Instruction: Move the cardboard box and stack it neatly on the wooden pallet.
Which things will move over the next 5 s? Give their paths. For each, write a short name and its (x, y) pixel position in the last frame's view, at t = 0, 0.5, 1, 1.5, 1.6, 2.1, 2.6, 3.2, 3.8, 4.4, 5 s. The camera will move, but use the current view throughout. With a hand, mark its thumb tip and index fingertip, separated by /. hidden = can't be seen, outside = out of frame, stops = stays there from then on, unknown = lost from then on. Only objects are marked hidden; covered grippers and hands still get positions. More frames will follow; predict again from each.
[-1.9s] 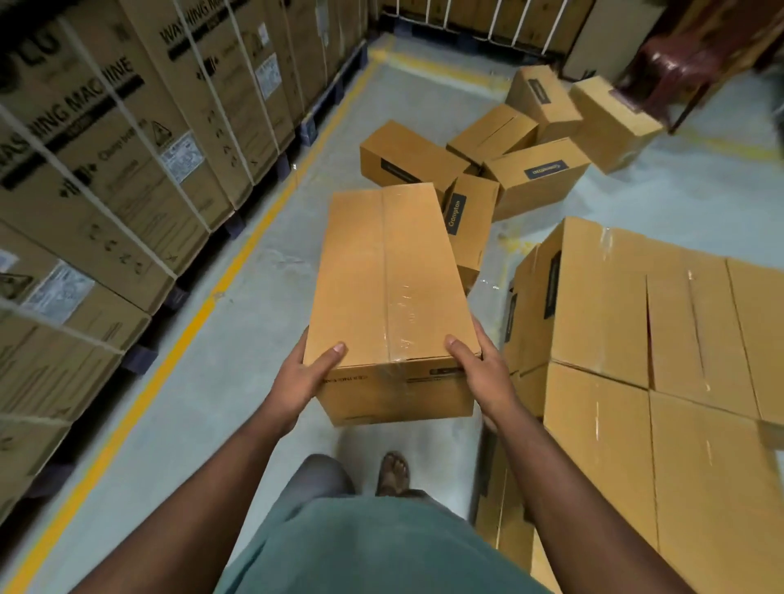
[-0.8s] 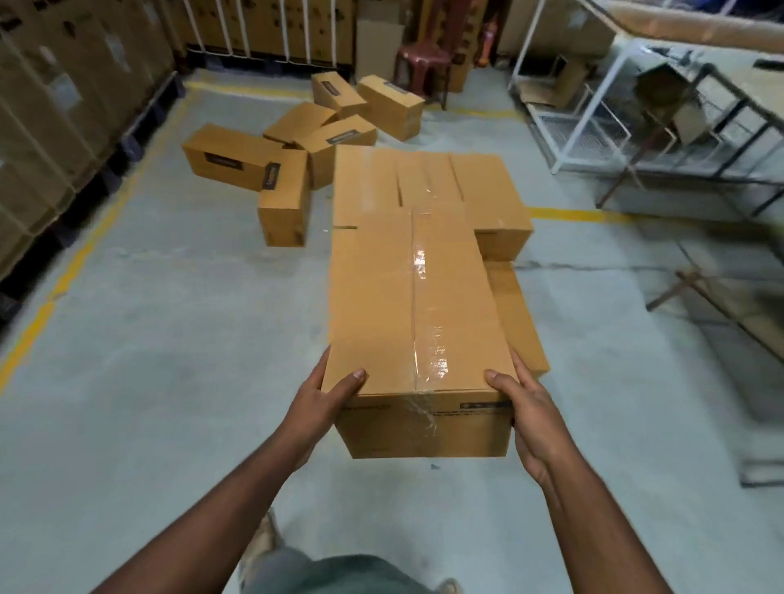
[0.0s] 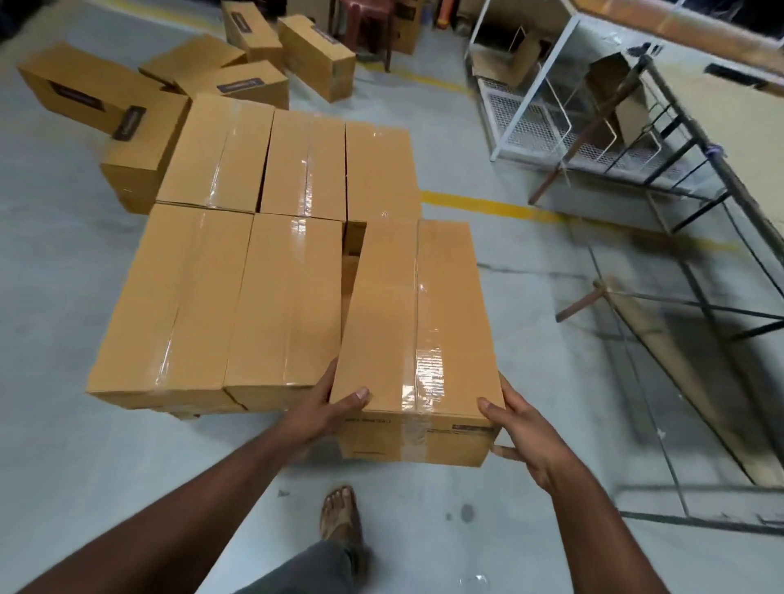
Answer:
brown Crompton cardboard box: (416, 337) (399, 310) (390, 314) (388, 317) (388, 318) (388, 321) (388, 310) (389, 298) (379, 280) stops
left hand: (371, 392)/(350, 353) (372, 375)/(343, 345) (359, 397)/(335, 363) (353, 408)/(335, 356) (359, 414)/(334, 358) (352, 415)/(341, 366) (354, 406)/(344, 369) (350, 396)/(340, 362) (299, 326)/(295, 311) outside outside
right hand: (481, 398)/(490, 365) (448, 372)/(450, 349) (422, 388)/(432, 366) (417, 377)/(425, 374) (418, 379)/(426, 381) (422, 390)/(427, 385) (427, 378)/(431, 370) (414, 377)/(436, 354) (371, 314)/(354, 306) outside outside

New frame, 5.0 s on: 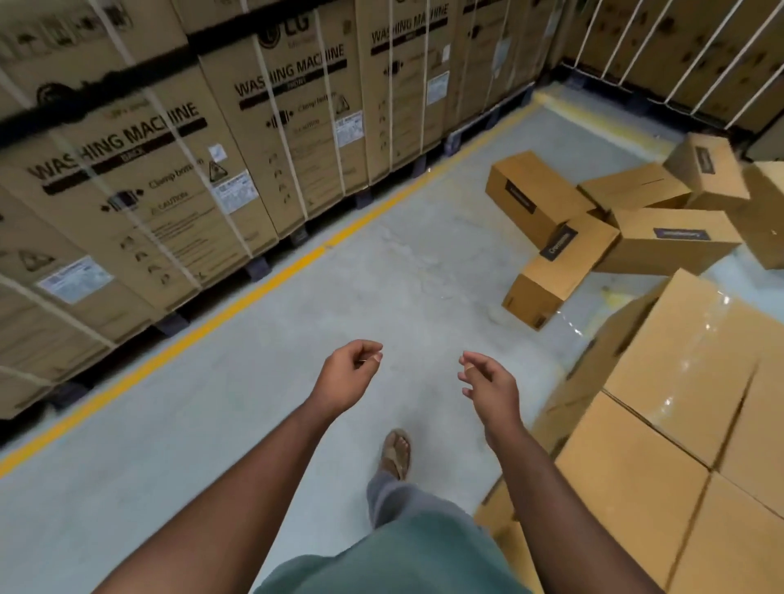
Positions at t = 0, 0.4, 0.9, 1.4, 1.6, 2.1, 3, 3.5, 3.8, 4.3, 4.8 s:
brown Crompton cardboard box: (561, 269) (561, 269) (561, 269) (561, 269) (575, 244) (552, 246) (575, 181) (674, 207) outside (764, 320) (750, 323)
left hand: (378, 358)/(381, 353) (428, 239)/(432, 237) (502, 188)/(503, 191) (554, 229)/(552, 229) (558, 255)/(545, 248) (533, 249)/(514, 238) (524, 193)/(518, 195) (605, 245)/(591, 247) (715, 285)/(694, 275) (714, 341)/(695, 318) (678, 308)/(669, 321)
right hand: (469, 368)/(463, 358) (496, 241)/(492, 235) (547, 190)/(545, 191) (565, 230)/(569, 231) (572, 263)/(591, 279) (545, 275)/(547, 293) (556, 223)/(581, 234) (674, 274)/(730, 277) outside outside outside

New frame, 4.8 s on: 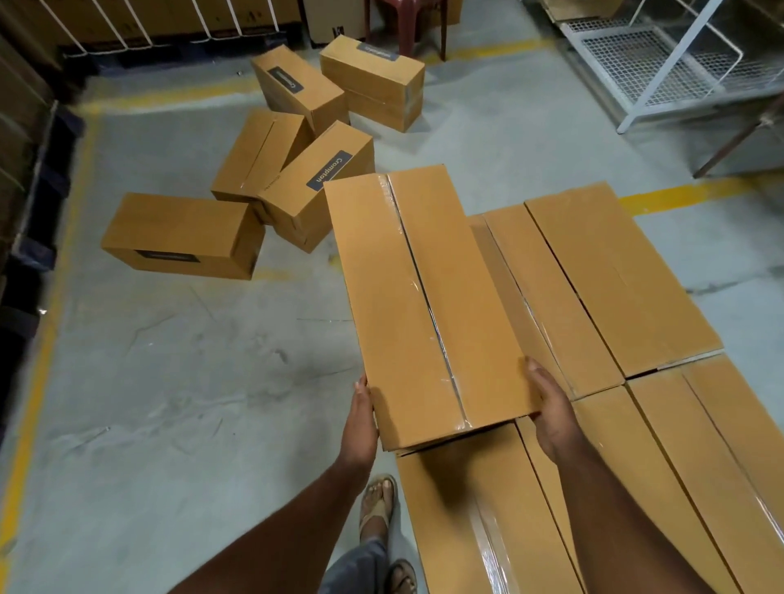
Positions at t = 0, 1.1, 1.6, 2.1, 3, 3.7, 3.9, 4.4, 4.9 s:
brown Crompton cardboard box: (426, 304) (426, 317) (451, 296) stops
left hand: (362, 384)/(373, 376) (384, 420)/(413, 426) (364, 436)/(375, 453) (296, 512)/(313, 501) outside outside outside (126, 203)/(129, 212) (175, 228)/(175, 233)
right hand: (525, 365)/(524, 358) (529, 416)/(517, 404) (494, 466)/(486, 463) (387, 543)/(380, 528) (2, 347)/(6, 342) outside (5, 104)/(8, 104) (142, 173)/(153, 175) (197, 211)/(213, 205)

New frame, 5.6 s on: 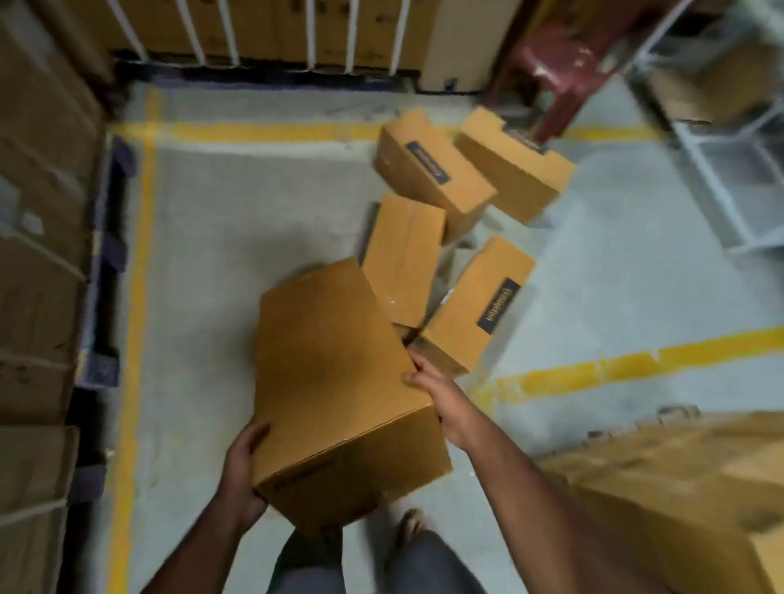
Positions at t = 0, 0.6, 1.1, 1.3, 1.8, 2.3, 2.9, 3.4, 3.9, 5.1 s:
brown Crompton cardboard box: (343, 386) (532, 586) outside outside hidden outside outside outside outside outside
left hand: (269, 419)/(281, 418) outside outside outside unknown
right hand: (403, 380)/(404, 355) outside outside unknown

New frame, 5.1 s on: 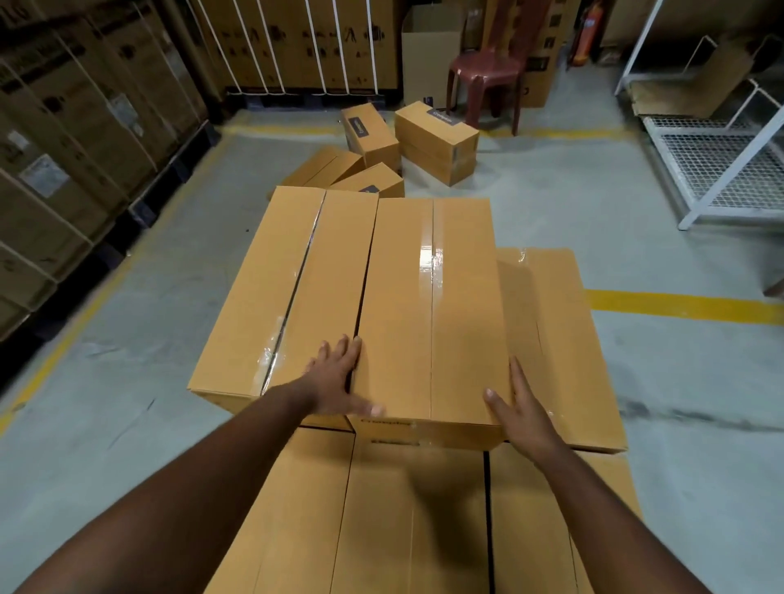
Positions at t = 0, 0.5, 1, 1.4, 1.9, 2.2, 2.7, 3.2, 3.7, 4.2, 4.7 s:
brown Crompton cardboard box: (431, 316) (425, 312) (429, 307) (453, 294) stops
brown Crompton cardboard box: (371, 182) (371, 182) (371, 182) (371, 182) (371, 182) (371, 182) (371, 182) (371, 182) (371, 182) (371, 182) (340, 172)
left hand: (379, 411)/(354, 337) (338, 409)/(347, 344) (357, 419)/(350, 349) (304, 528)/(301, 471) outside outside outside outside (69, 147)/(82, 148) (212, 131)/(220, 133) (288, 183)/(295, 182)
right hand: (481, 391)/(514, 355) (458, 426)/(485, 351) (459, 431)/(485, 364) (398, 526)/(402, 482) outside outside outside outside (94, 142)/(97, 140) (241, 134)/(252, 137) (294, 194)/(314, 188)

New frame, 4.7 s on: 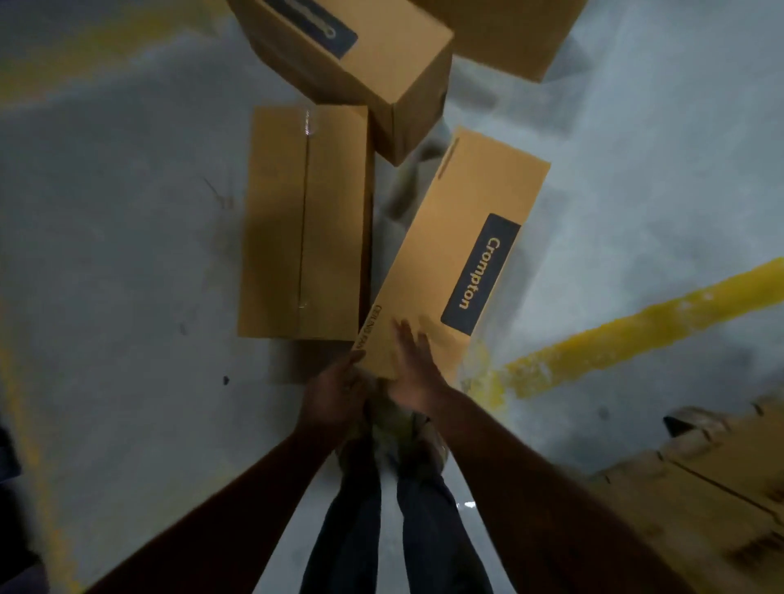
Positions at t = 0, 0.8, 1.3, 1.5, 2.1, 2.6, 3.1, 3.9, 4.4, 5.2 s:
brown Crompton cardboard box: (453, 257) (502, 290) (487, 292) (462, 284) hidden hidden hidden hidden hidden hidden
left hand: (362, 379)/(361, 353) (432, 345)/(402, 347) (436, 397)/(384, 373) (395, 557)/(349, 481) unknown
right hand: (378, 380)/(395, 321) (464, 381)/(521, 379) (559, 430)/(577, 392) outside/(655, 465) unknown

